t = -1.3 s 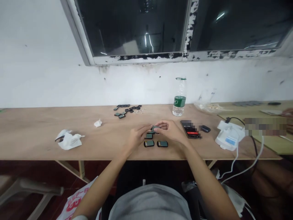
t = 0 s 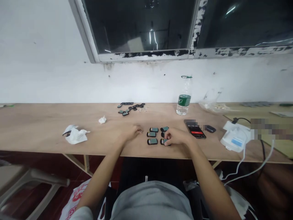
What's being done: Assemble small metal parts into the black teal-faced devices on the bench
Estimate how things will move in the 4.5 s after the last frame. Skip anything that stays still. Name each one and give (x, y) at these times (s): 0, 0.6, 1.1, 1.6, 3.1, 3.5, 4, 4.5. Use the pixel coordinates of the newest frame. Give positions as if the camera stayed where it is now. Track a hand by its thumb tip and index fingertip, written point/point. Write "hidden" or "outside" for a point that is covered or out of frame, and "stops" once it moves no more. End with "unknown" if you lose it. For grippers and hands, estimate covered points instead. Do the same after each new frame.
black teal-faced device: (165, 142) (160, 131) (159, 129) (159, 128) hidden hidden (168, 141) (168, 141)
black teal-faced device: (152, 141) (152, 141) (152, 141) (152, 141) (152, 141) (152, 143) (153, 130) (154, 129)
left hand: (142, 132)/(143, 133) (149, 129)/(154, 127) (150, 129)/(159, 125) (148, 129)/(158, 123) (137, 127)/(139, 127) (137, 128)/(140, 128) (149, 130)/(154, 128) (146, 128)/(154, 126)
right hand: (166, 146)/(167, 141) (160, 130)/(161, 130) (158, 126)/(159, 126) (158, 125)/(159, 125) (156, 141)/(157, 141) (155, 143)/(155, 140) (155, 131)/(152, 128) (155, 130)/(154, 127)

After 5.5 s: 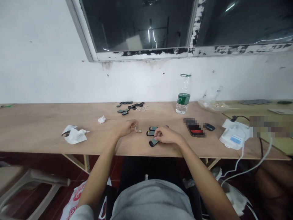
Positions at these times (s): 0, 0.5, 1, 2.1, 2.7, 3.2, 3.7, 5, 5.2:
black teal-faced device: (151, 133) (151, 133) (151, 134) (154, 125) (154, 125) (153, 131) (153, 135) stops
left hand: (136, 129)/(138, 125) (136, 133)/(138, 129) (138, 130)/(138, 129) (146, 127)/(154, 125) (148, 126)/(152, 124) (138, 121)/(138, 125) (136, 133)/(136, 128) (146, 125)/(150, 123) (145, 127)/(152, 123)
right hand: (156, 140)/(156, 139) (154, 134)/(151, 133) (154, 136)/(152, 133) (154, 123)/(156, 123) (155, 120)/(156, 121) (155, 129)/(154, 130) (156, 127)/(153, 130) (153, 126)/(152, 123) (152, 125)/(151, 122)

